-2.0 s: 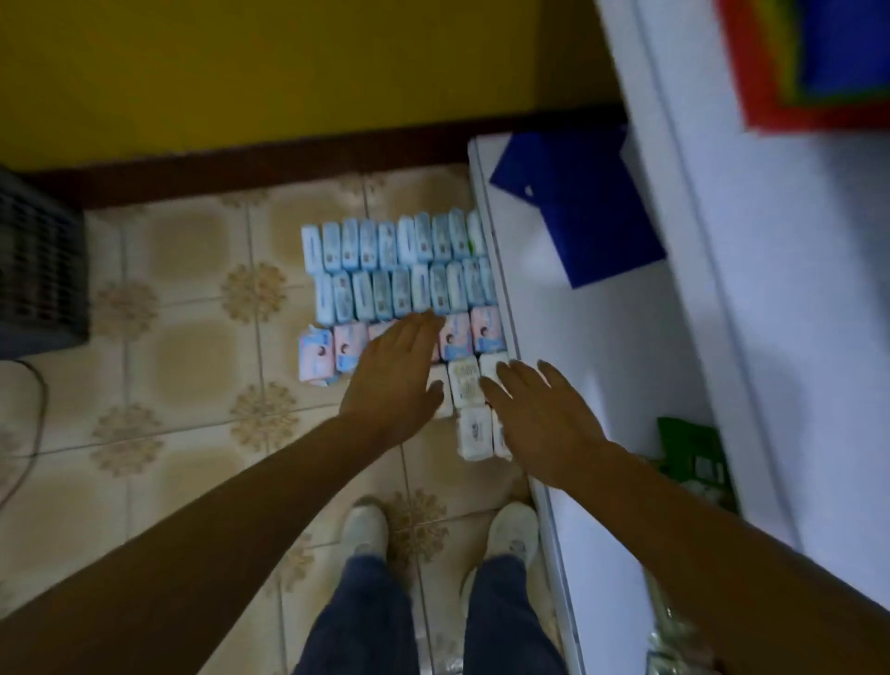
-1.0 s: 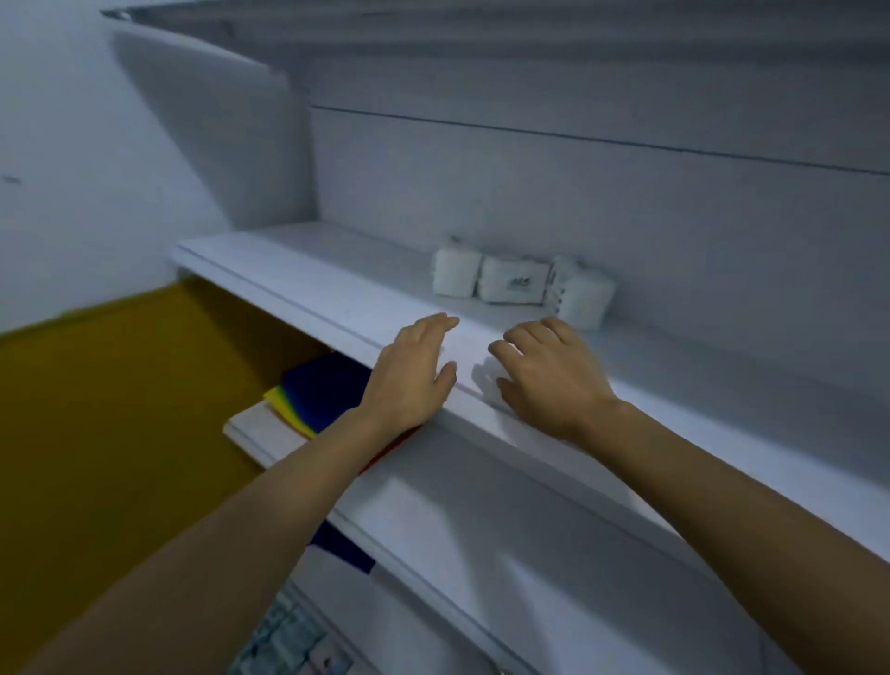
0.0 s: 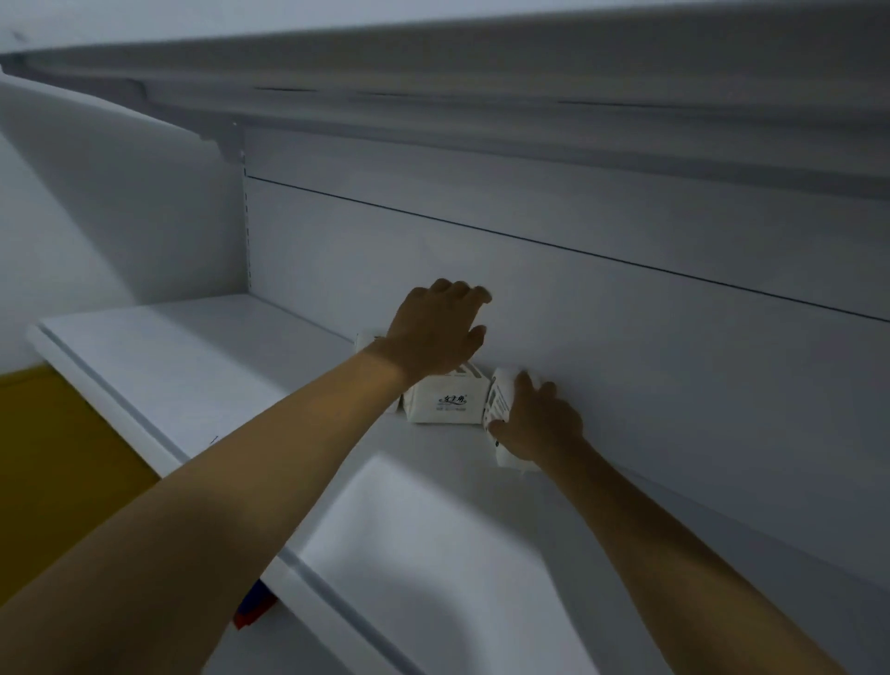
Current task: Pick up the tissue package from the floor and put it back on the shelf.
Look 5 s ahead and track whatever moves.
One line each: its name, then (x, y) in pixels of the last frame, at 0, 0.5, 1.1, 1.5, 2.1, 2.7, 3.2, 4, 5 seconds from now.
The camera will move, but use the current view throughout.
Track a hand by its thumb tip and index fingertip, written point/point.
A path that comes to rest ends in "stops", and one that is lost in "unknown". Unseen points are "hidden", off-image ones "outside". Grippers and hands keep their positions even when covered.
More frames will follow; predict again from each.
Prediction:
white tissue package: (448, 397) (460, 398) (400, 490) outside outside outside outside outside outside
white tissue package: (512, 415) (511, 411) (478, 483) (97, 571) outside outside outside outside outside
left hand: (486, 318)/(487, 283) (454, 411)/(462, 372) (397, 491)/(404, 432) outside outside outside outside outside outside
right hand: (490, 417)/(526, 369) (489, 420)/(522, 372) (445, 501)/(467, 426) (71, 615)/(162, 483) outside outside outside outside outside

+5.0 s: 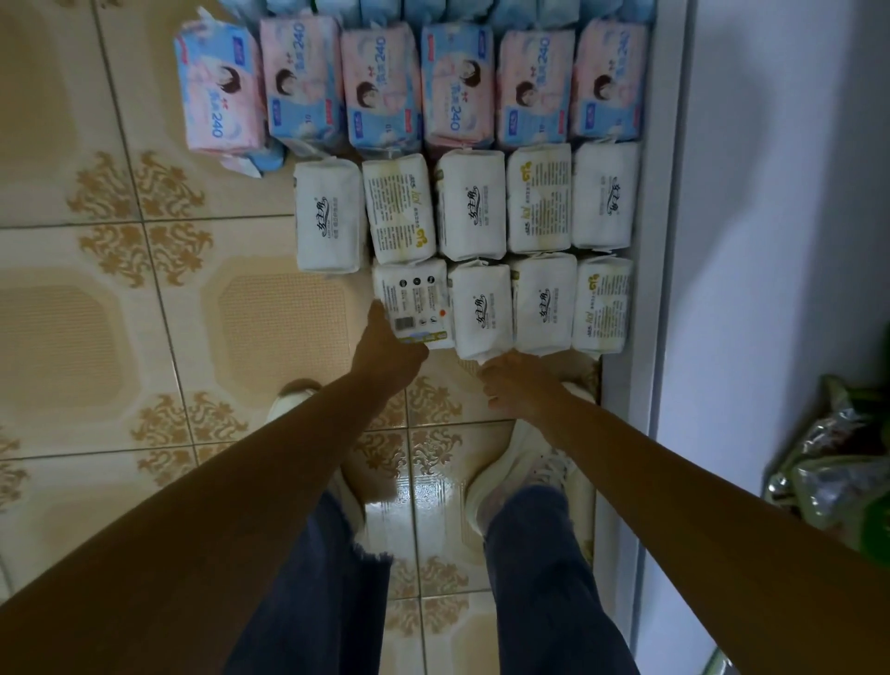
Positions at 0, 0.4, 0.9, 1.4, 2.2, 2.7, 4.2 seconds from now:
left hand: (418, 351)/(396, 303) (427, 325)/(441, 137) unknown
right hand: (489, 373)/(490, 379) (522, 347)/(548, 229) unknown

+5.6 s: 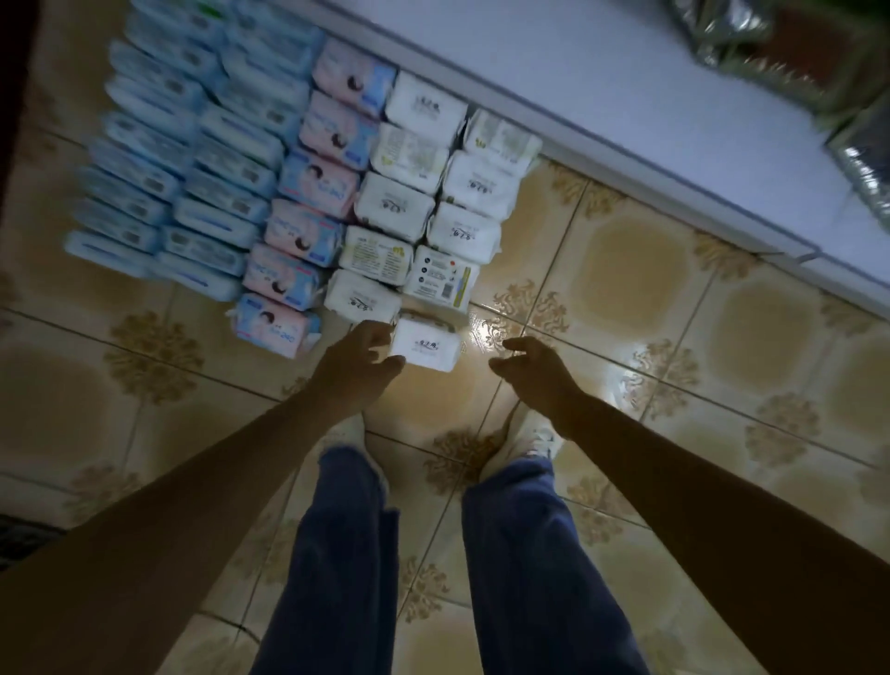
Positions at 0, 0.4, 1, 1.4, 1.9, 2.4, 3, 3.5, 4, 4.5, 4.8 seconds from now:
white tissue package: (424, 342) (424, 342) (424, 342) (424, 342) (424, 342) (424, 342) (431, 354) outside hidden hidden hidden
white tissue package: (362, 299) (362, 299) (362, 299) (362, 299) (362, 299) (362, 299) (352, 322) (419, 331) hidden hidden hidden
left hand: (406, 359)/(391, 332) (365, 416)/(342, 346) unknown

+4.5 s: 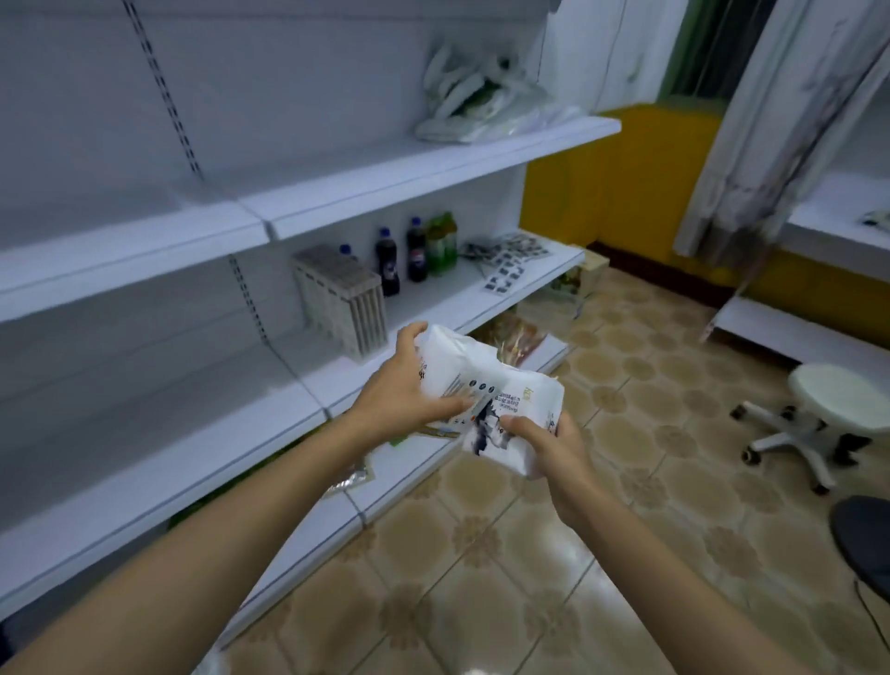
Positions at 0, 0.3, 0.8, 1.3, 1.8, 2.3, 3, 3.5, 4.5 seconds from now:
white tissue package: (515, 416) (526, 294) (466, 173) (428, 100) (393, 125) (380, 122) (380, 119) (379, 119) hidden
white tissue package: (453, 376) (436, 232) (392, 140) (374, 147) (355, 140) (350, 134) (344, 131) (347, 126) hidden
left hand: (472, 395)/(433, 324) (439, 272)/(430, 200) (395, 160)/(387, 115) (383, 156)/(369, 123) (359, 148)/(344, 114) (359, 161)/(343, 117) (351, 154)/(333, 129) (355, 143)/(329, 113) (259, 379)/(181, 357)
right hand: (502, 413)/(525, 390) (512, 313)/(531, 277) (467, 199)/(470, 155) (427, 124)/(434, 90) (391, 139)/(379, 113) (376, 138)/(364, 108) (383, 136)/(381, 127) (382, 135)/(379, 129) (270, 329)/(219, 287)

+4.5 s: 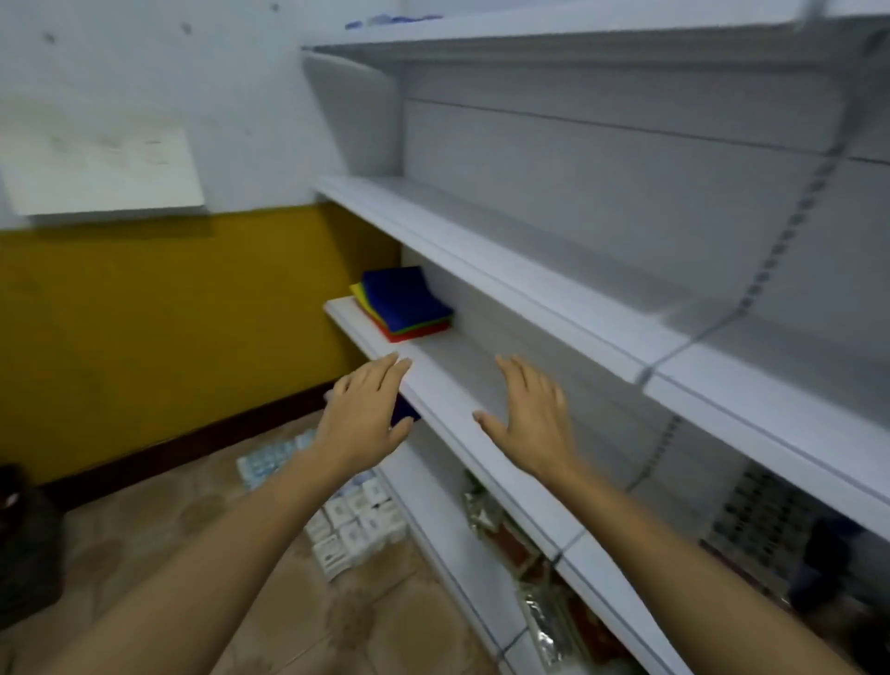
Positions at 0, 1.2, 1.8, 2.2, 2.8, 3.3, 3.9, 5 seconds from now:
white tissue package: (332, 557) (332, 557) (332, 583) (331, 601) (371, 469) (367, 433) (440, 439) outside
white tissue package with yellow print: (318, 526) (318, 526) (328, 572) (333, 598) (329, 493) (356, 458) (450, 415) outside
left hand: (415, 410)/(407, 349) (274, 454)/(277, 456) unknown
right hand: (476, 405)/(502, 353) (344, 474)/(348, 477) unknown

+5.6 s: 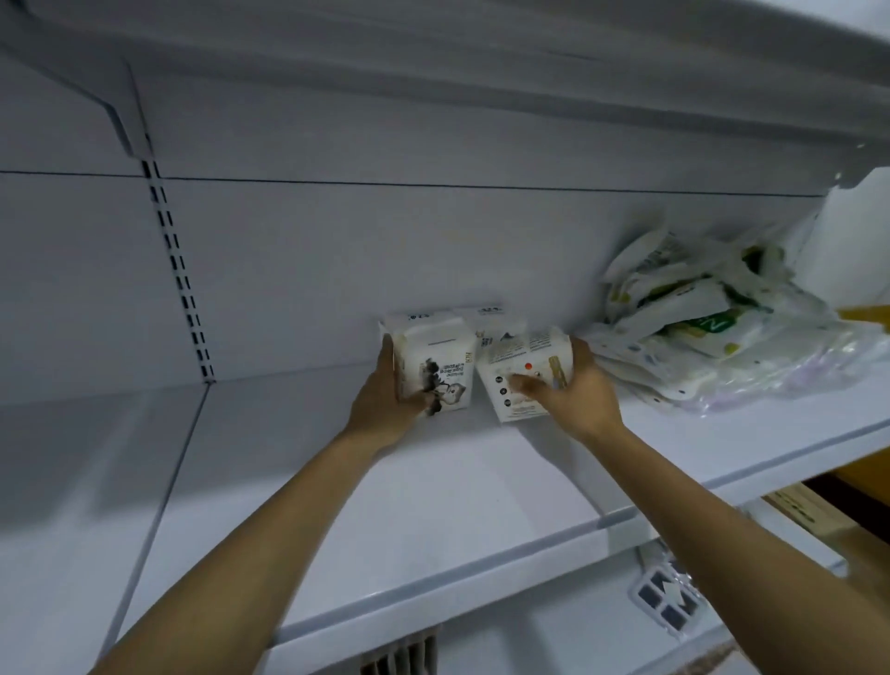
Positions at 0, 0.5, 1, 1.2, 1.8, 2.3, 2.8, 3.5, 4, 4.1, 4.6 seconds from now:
white tissue package: (526, 373) (508, 355) (517, 354) (527, 352) (542, 361) hidden hidden hidden hidden hidden hidden
white tissue package with yellow print: (434, 363) (439, 365) (450, 365) (454, 364) (475, 372) hidden hidden hidden hidden hidden hidden
left hand: (439, 403)/(401, 341) (451, 392)/(416, 365) (455, 393)/(421, 362) (464, 390)/(412, 355) (364, 480)/(253, 398) unknown
right hand: (511, 379)/(549, 345) (500, 365)/(503, 354) (507, 379)/(517, 346) (505, 372)/(537, 307) (351, 483)/(322, 417) unknown

